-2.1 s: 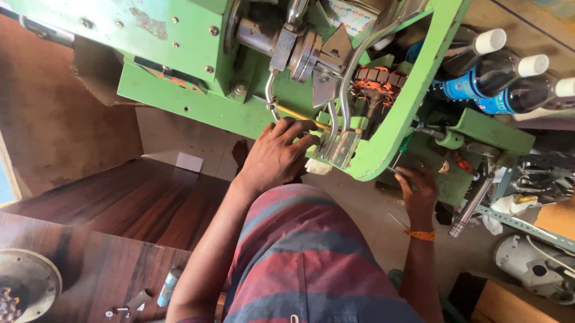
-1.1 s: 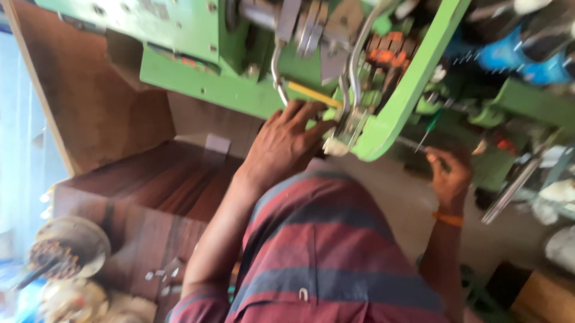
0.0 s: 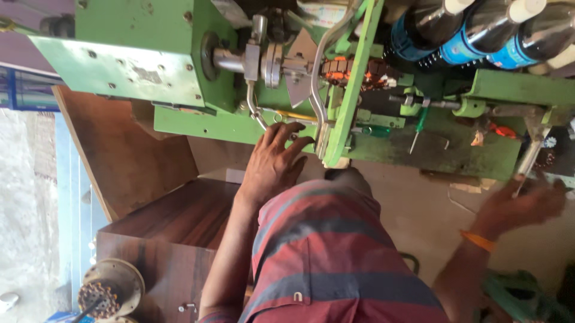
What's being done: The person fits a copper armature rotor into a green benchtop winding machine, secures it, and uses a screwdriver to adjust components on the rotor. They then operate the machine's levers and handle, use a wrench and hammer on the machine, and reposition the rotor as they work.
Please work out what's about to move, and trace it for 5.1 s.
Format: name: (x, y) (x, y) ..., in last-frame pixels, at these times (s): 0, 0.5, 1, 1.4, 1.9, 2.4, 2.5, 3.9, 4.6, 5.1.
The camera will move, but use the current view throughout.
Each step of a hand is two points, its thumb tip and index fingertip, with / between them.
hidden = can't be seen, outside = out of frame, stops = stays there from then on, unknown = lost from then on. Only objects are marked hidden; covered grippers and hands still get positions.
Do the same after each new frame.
copper-wound armature rotor: (358, 73) (358, 73) (358, 73) (385, 71) (398, 71) (389, 70) (390, 71) (384, 67) (380, 72) (382, 72)
left hand: (303, 161)/(310, 140) (303, 160)/(307, 138) (300, 158)/(305, 131) (303, 151)/(307, 115) (294, 147)/(296, 129) (304, 128)/(309, 117) (309, 124)/(315, 113) (373, 81)/(376, 56) (371, 85)/(374, 57) (370, 85)/(374, 59)
right hand: (514, 170)/(527, 167) (558, 179)/(569, 175) unknown

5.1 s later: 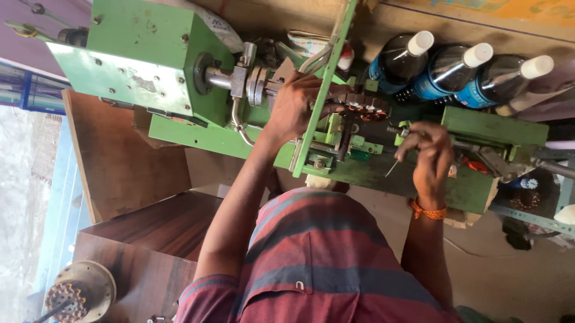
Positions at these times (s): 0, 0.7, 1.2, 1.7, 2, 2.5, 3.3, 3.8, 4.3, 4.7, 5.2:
right hand: (429, 145)/(417, 128) (396, 109)/(392, 110) (412, 96)/(406, 97) (382, 134)/(375, 129) (385, 117)/(376, 115) (403, 149)/(395, 148) (400, 100)/(403, 101) (400, 108)/(406, 107) (397, 61)/(398, 61) (392, 92)/(395, 93) (368, 171)/(370, 171)

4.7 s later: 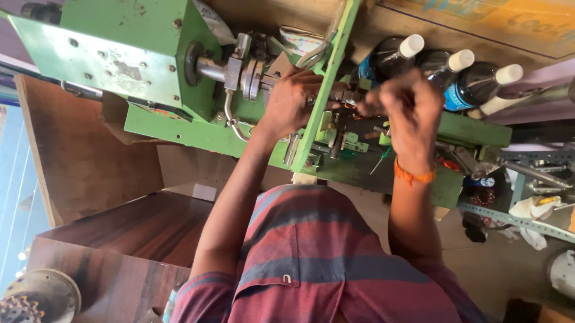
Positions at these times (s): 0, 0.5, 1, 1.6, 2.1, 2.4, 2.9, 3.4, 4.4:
copper-wound armature rotor: (347, 99) (350, 106) (349, 102) (355, 98) (358, 100) (361, 99) (345, 91) (346, 93) (323, 95)
steel lever handle: (537, 173) (537, 173) (537, 173) (537, 173) (537, 173) (537, 173) hidden hidden (527, 158)
left hand: (338, 111)/(340, 89) (337, 110)/(342, 87) (317, 106)/(325, 85) (220, 126)/(224, 122) (324, 117)/(324, 104) (339, 113)/(332, 91) (317, 93)/(320, 76) (325, 95)/(329, 80) (246, 133)/(244, 128)
right hand: (385, 92)/(388, 93) (356, 169)/(357, 168) (417, 168)/(425, 150) (355, 108)/(365, 79) (360, 106)/(376, 86) (359, 103)/(372, 86) (342, 100)/(345, 85) (340, 100)/(348, 80) (513, 130)/(502, 133)

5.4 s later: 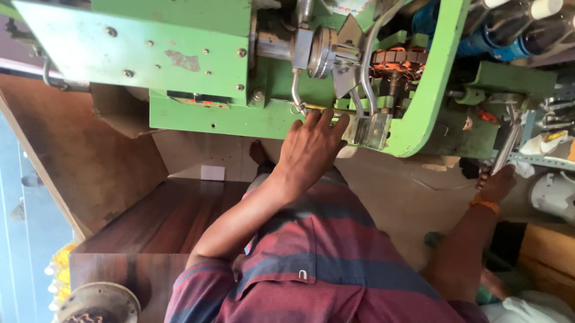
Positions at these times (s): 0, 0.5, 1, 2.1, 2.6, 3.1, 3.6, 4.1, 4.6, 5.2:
steel lever handle: (506, 151) (502, 150) (491, 153) (502, 148) (502, 148) (498, 146) (492, 149) (491, 148) (492, 147) (496, 146)
curved steel winding arm: (296, 97) (289, 90) (283, 73) (303, 6) outside outside (337, 94) (318, 80) stops
left hand: (340, 144)/(341, 123) (327, 157)/(323, 150) (318, 104)/(315, 98) (304, 105)/(304, 106) outside outside (325, 68)/(359, 42) (328, 49)/(336, 42) outside (374, 9)/(383, 8)
right hand: (525, 153)/(495, 159) (528, 154)/(500, 161) (516, 159)/(492, 162) (512, 155)/(490, 153) (516, 152)/(496, 154) (517, 155)/(498, 163) (509, 161)/(491, 168) (509, 159)/(488, 160) (515, 156)/(488, 163) (519, 158)/(494, 158)

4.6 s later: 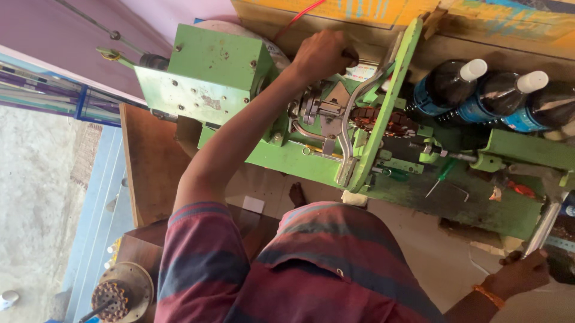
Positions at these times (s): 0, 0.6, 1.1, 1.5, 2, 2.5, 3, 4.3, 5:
curved steel winding arm: (300, 130) (300, 130) (300, 130) (300, 130) (300, 130) (300, 130) (300, 130) (303, 128) (306, 96)
left hand: (351, 61)/(355, 61) (340, 81)/(352, 81) (318, 192)/(327, 190) (336, 198)/(345, 195) (338, 154)/(343, 143) (346, 217)/(354, 215) (351, 233)/(366, 225) (276, 143)/(300, 122) unknown

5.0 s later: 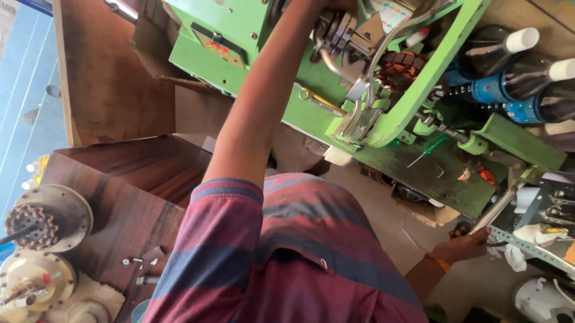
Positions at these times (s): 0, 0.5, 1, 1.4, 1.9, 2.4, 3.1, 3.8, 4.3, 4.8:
curved steel winding arm: (335, 19) outside (383, 6) (300, 61) (300, 62) (301, 62) (301, 68) (303, 71) (303, 71) (309, 72)
right hand: (503, 221)/(480, 223) (498, 223)/(478, 224) (497, 225)/(481, 221) (497, 226)/(476, 224) (491, 228)/(473, 226) (492, 224)/(479, 226) stops

